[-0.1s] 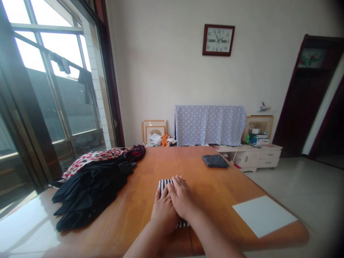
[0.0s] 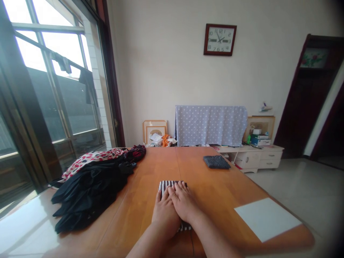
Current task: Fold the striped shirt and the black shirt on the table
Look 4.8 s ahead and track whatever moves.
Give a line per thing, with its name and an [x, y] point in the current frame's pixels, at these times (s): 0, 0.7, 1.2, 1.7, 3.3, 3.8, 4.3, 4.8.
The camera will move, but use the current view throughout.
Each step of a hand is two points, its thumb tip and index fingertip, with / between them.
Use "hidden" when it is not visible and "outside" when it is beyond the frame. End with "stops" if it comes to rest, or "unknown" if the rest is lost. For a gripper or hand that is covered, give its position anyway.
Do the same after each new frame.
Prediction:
brown and white striped shirt: [172, 202] [174, 207] [175, 207] [175, 209] [174, 195] [182, 199] [180, 209] [183, 217]
left hand: [183, 209]/[183, 192] [173, 196]/[172, 186] [173, 195]/[174, 185] [174, 195]/[174, 185] [179, 213]/[184, 196] [167, 188]/[170, 192] [167, 196]/[170, 200] [170, 213]/[175, 201]
right hand: [169, 189]/[173, 183] [176, 195]/[177, 184] [176, 194]/[177, 183] [176, 193]/[177, 183] [187, 191]/[189, 196] [209, 184]/[191, 189] [198, 195]/[194, 196] [205, 217]/[198, 198]

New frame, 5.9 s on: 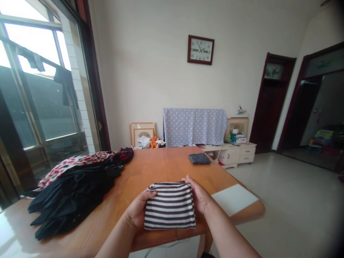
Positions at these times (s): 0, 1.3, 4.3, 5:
brown and white striped shirt: [170, 206] [168, 204] [171, 204] [177, 189]
left hand: [157, 194]/[161, 191] [169, 204]/[167, 191] [156, 206]/[152, 203] [165, 186]/[162, 182]
right hand: [189, 177]/[183, 183] [170, 195]/[172, 186] [180, 198]/[183, 200] [188, 184]/[191, 185]

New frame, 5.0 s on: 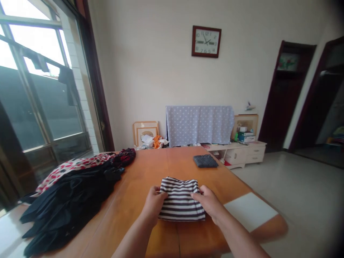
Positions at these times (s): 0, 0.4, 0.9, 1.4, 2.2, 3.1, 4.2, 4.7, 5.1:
brown and white striped shirt: [181, 200] [199, 172] [206, 153] [205, 156] stops
left hand: [167, 195]/[164, 191] [189, 169]/[185, 166] [198, 152]/[195, 150] [198, 155]/[196, 153] [198, 155]/[197, 153] [187, 152]/[191, 154] stops
right hand: [193, 194]/[197, 195] [210, 167]/[210, 167] [216, 150]/[217, 149] [214, 152]/[216, 152] [215, 153]/[216, 154] [203, 152]/[202, 149] [195, 154]/[198, 152] stops

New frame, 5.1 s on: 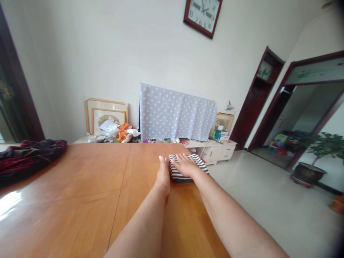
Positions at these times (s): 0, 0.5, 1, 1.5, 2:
left hand: [162, 157]/[169, 158] [168, 158]/[175, 158] [183, 168]/[184, 163] stops
right hand: [173, 160]/[177, 155] [189, 149]/[185, 152] [185, 162]/[184, 157] [185, 162]/[185, 156] [190, 160]/[190, 156]

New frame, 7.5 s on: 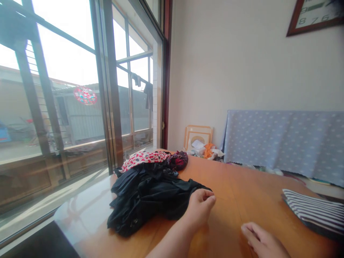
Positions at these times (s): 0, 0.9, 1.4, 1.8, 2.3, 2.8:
black shirt: [161, 200] [176, 218] [197, 215] [207, 224] [208, 229] [218, 231]
left hand: [216, 199]/[216, 198] outside [207, 187]/[202, 187] [199, 193]/[191, 187] [200, 201]/[197, 193] [202, 193]/[196, 190]
right hand: [243, 229]/[246, 241] [242, 237]/[245, 241] [299, 222]/[297, 223] [279, 224]/[273, 219] [245, 238]/[243, 235] [291, 233]/[286, 231]

